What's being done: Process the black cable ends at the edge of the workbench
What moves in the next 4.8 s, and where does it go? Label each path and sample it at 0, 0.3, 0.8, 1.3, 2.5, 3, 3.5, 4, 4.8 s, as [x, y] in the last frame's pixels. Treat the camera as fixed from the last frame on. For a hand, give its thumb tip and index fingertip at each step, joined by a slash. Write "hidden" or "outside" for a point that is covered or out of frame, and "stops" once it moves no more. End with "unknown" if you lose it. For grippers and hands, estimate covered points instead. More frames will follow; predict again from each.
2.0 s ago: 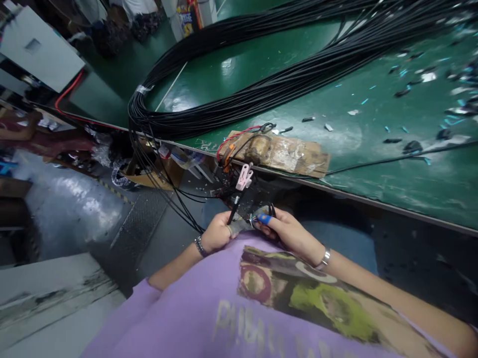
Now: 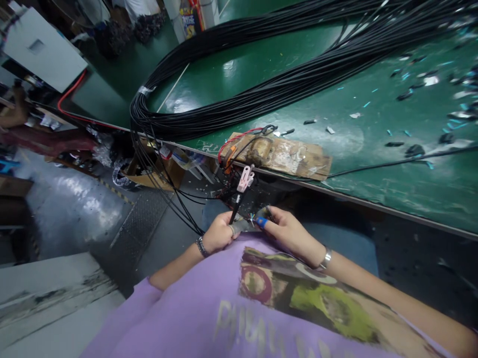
black cable ends: [235, 213] [236, 214] [239, 214] [241, 219] [239, 218] [247, 228] [245, 225] [234, 214] [239, 227]
small black snips: [269, 214] [271, 220] [277, 217] [288, 214] [263, 214] [271, 211] [269, 212] [270, 211] [261, 216]
left hand: [253, 222]/[240, 229] [257, 226]/[241, 228] [258, 227]/[246, 228] [254, 229]/[246, 227] [255, 236]/[249, 235] [235, 221]/[243, 219] [233, 221]/[239, 218] [249, 235]/[242, 232] [250, 248]/[243, 243]
right hand: [255, 220]/[260, 223] [263, 224]/[256, 215] [259, 218]/[266, 214] [263, 215]/[269, 209] [251, 230]/[258, 228] [255, 219]/[262, 226] [252, 216]/[258, 224] [251, 219]/[257, 221] [247, 227]/[253, 224]

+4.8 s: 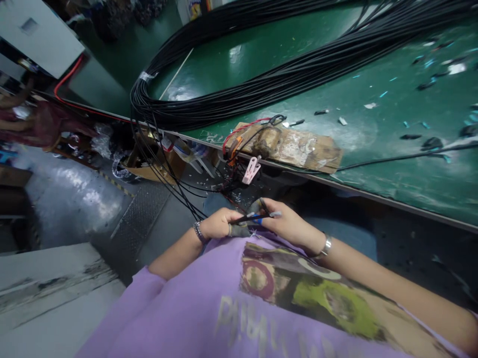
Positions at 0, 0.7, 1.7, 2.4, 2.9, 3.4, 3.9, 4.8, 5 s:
black cable ends: [242, 220] [234, 208] [232, 208] [232, 206] [223, 181] [221, 174] [227, 176] [228, 201] [228, 204]
small black snips: [264, 209] [273, 206] [270, 225] [275, 197] [278, 176] [260, 183] [260, 183] [265, 201] [260, 210]
left hand: [253, 240]/[245, 235] [247, 230]/[236, 227] [250, 227]/[237, 225] [249, 230]/[237, 225] [238, 197]/[230, 193] [235, 193]/[230, 189] [241, 194]/[235, 189] [247, 221]/[239, 218] [248, 222]/[239, 219]
right hand: [250, 219]/[256, 217] [255, 214]/[260, 216] [270, 223]/[251, 227] [254, 218]/[253, 213] [257, 168]/[258, 184] [259, 160]/[244, 179] [255, 160]/[243, 175] [251, 203]/[248, 211] [245, 218]/[247, 210]

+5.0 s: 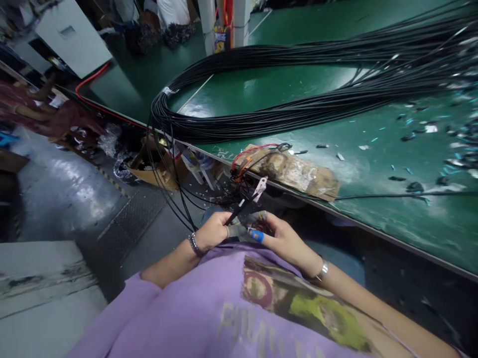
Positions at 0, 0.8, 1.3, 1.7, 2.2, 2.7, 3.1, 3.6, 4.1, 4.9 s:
black cable ends: [232, 217] [240, 227] [239, 219] [238, 220] [240, 223] [237, 217] [239, 224] [248, 226] [237, 220] [244, 229]
small black snips: [263, 227] [259, 228] [278, 216] [269, 222] [262, 222] [264, 219] [279, 222] [275, 230] [277, 222] [272, 222]
left hand: [252, 237]/[241, 233] [253, 253]/[248, 245] [255, 244]/[248, 238] [254, 244]/[243, 240] [255, 244]/[250, 240] [253, 237]/[246, 234] [246, 233]/[244, 237] [250, 239]/[248, 243] [255, 229]/[245, 232] [254, 245]/[247, 241]
right hand: [248, 232]/[249, 225] [250, 245]/[252, 238] [260, 219]/[258, 217] [249, 231]/[252, 226] [248, 233]/[251, 230] [250, 228]/[250, 230] [262, 224]/[261, 216] [253, 233]/[260, 234] [257, 224]/[260, 227] [262, 233]/[267, 243]

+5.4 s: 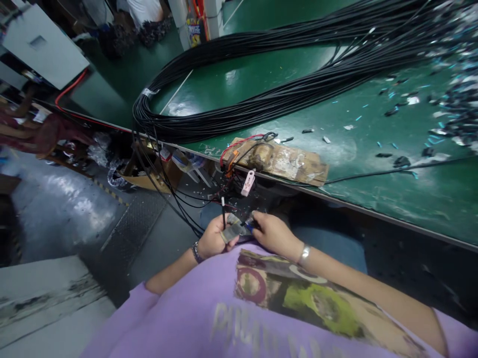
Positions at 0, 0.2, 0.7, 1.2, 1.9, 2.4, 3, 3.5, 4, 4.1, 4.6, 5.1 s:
black cable ends: [225, 219] [223, 216] [226, 217] [226, 217] [230, 217] [228, 217] [237, 223] [238, 230] [226, 219] [226, 219] [235, 227] [235, 224]
small black snips: [255, 224] [260, 222] [261, 212] [263, 212] [261, 212] [264, 216] [257, 215] [256, 211] [266, 217] [266, 217] [262, 216] [257, 215]
left hand: [243, 225]/[237, 229] [240, 218]/[233, 226] [243, 222]/[237, 228] [244, 222]/[239, 228] [252, 228]/[245, 227] [248, 225]/[244, 229] [253, 234]/[246, 234] [241, 232]/[238, 233] [246, 227]/[237, 233] [246, 227]/[240, 234] [252, 244]/[238, 243] [249, 242]/[239, 239]
right hand: [248, 229]/[252, 229] [251, 225]/[248, 221] [244, 218]/[248, 219] [245, 218]/[250, 220] [247, 213]/[250, 224] [245, 224]/[251, 227] [245, 228]/[251, 227] [245, 219]/[252, 225] [245, 230]/[251, 228] [246, 231]/[251, 229] [249, 235]/[256, 231] [240, 225]/[251, 230]

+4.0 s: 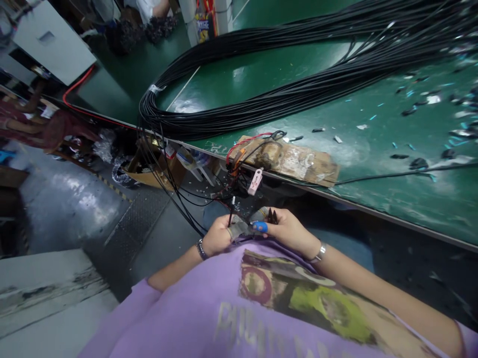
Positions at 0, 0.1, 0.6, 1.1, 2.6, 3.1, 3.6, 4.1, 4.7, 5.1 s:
black cable ends: [231, 217] [230, 217] [240, 225] [239, 222] [220, 209] [231, 220] [223, 209] [234, 221] [216, 186] [225, 184]
small black snips: [272, 216] [272, 216] [268, 216] [263, 214] [261, 216] [258, 218] [256, 220] [258, 230] [271, 183] [269, 182]
left hand: [251, 225]/[242, 232] [251, 225]/[245, 233] [256, 243]/[242, 241] [254, 241]/[243, 237] [238, 222]/[233, 217] [245, 236]/[236, 230] [233, 219]/[233, 220] [244, 245]/[237, 238] [238, 196]/[233, 195] [243, 196]/[236, 196]
right hand: [250, 229]/[256, 226] [251, 229]/[256, 228] [255, 233]/[261, 230] [245, 224]/[256, 229] [244, 226]/[251, 230] [237, 224]/[250, 229] [241, 221]/[237, 213] [247, 247]/[248, 240] [256, 176]/[256, 191] [254, 171]/[254, 188]

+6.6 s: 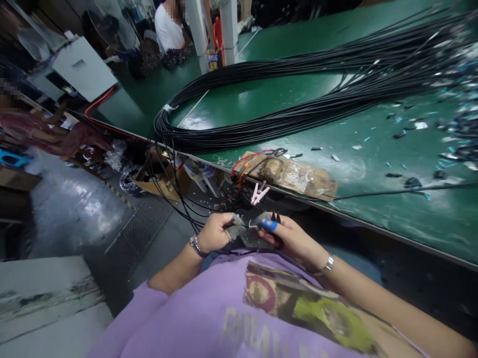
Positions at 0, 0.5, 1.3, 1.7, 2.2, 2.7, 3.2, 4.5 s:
black cable ends: [232, 222] [226, 194] [231, 209] [237, 223] [228, 217] [238, 227] [239, 231] [230, 222]
small black snips: [276, 219] [269, 204] [273, 224] [273, 222] [269, 224] hidden hidden [272, 229]
left hand: [250, 234]/[239, 232] [247, 208]/[239, 207] [252, 225]/[241, 224] [253, 230]/[243, 232] [245, 218]/[240, 226] [241, 230]/[242, 227] [235, 232]/[239, 226] [250, 231]/[241, 234]
right hand: [260, 218]/[261, 230] [263, 183]/[256, 198] [267, 205]/[254, 219] [252, 225]/[257, 229] [256, 225]/[253, 222] [251, 229]/[243, 229] [247, 233]/[247, 236] [257, 226]/[254, 229]

